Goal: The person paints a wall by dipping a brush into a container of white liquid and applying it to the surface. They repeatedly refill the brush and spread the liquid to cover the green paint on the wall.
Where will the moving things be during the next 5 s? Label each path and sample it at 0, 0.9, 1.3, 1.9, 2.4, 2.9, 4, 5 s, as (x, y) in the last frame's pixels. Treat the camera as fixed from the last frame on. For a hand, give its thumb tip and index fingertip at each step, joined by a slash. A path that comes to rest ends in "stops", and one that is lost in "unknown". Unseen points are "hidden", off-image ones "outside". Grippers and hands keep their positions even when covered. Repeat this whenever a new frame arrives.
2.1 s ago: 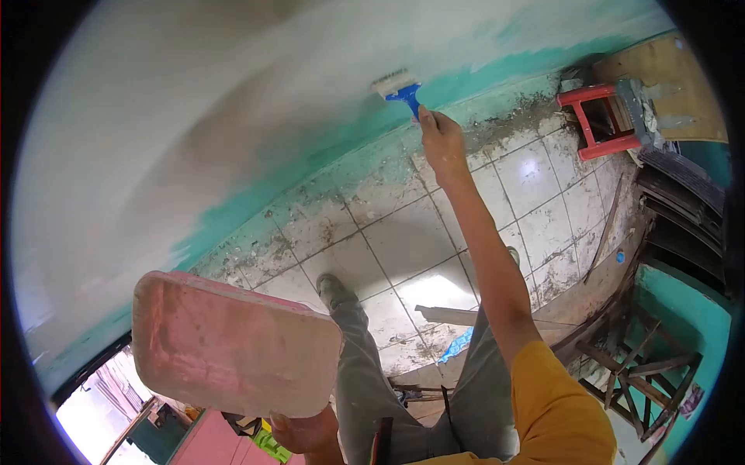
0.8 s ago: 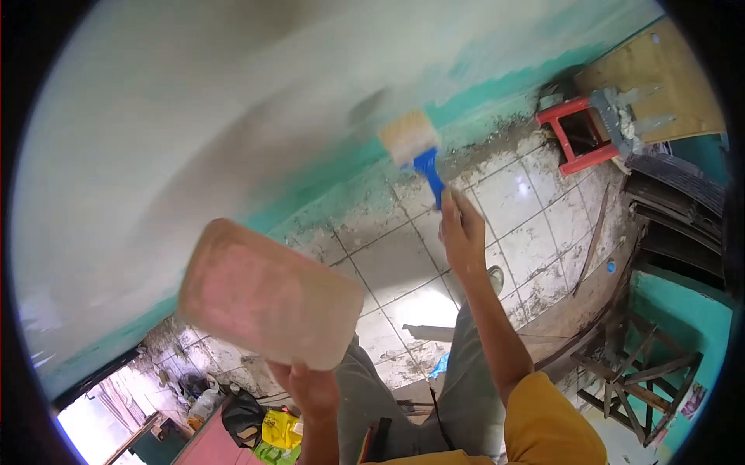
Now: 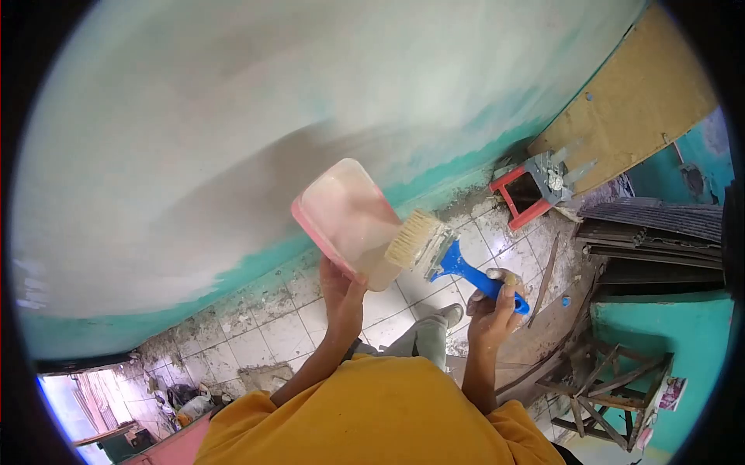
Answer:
paintbrush with blue handle: (452, 260) (435, 241) (450, 222) (406, 198) (373, 218) (371, 189) (363, 203) (375, 205)
pink plastic paint container: (349, 223) (341, 211) (320, 217) (297, 249) (283, 279) (280, 294) (279, 308) (284, 295)
left hand: (361, 272)/(338, 243) (388, 281)/(331, 233) (360, 274)/(315, 236) (322, 285)/(289, 269) (298, 299)/(280, 295) (293, 315)/(279, 309) (290, 331)/(281, 320) (296, 318)/(286, 311)
right hand: (513, 281)/(493, 273) (494, 218)/(482, 235) (517, 206)/(498, 218) (430, 210)/(425, 208) (376, 225)/(374, 227) (375, 205)/(377, 206) (368, 214)/(366, 216) (380, 214)/(381, 217)

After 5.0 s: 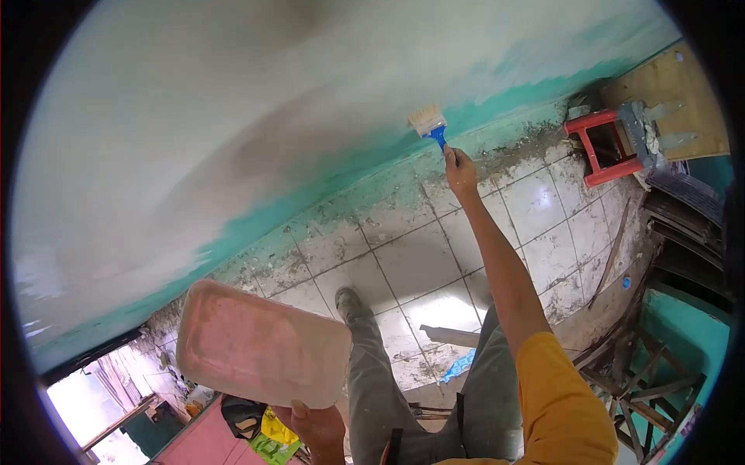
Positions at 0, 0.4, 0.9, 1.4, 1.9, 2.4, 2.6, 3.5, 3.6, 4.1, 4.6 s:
paintbrush with blue handle: (436, 133) (459, 69) (440, 124) (484, 54) (452, 127) (609, 175) hidden hidden hidden hidden hidden
pink plastic paint container: (263, 344) (264, 345) (263, 348) (275, 336) (278, 304) (371, 362) outside hidden hidden hidden hidden
left hand: (292, 406)/(272, 372) (298, 415)/(274, 376) (298, 411)/(274, 376) (313, 407)/(279, 366) (313, 385)/(282, 341) outside/(335, 395) unknown
right hand: (446, 149)/(446, 153) (481, 99)/(472, 116) (449, 145)/(446, 147) (508, 91)/(490, 100) (463, 144)/(461, 151) (632, 241)/(621, 221) unknown

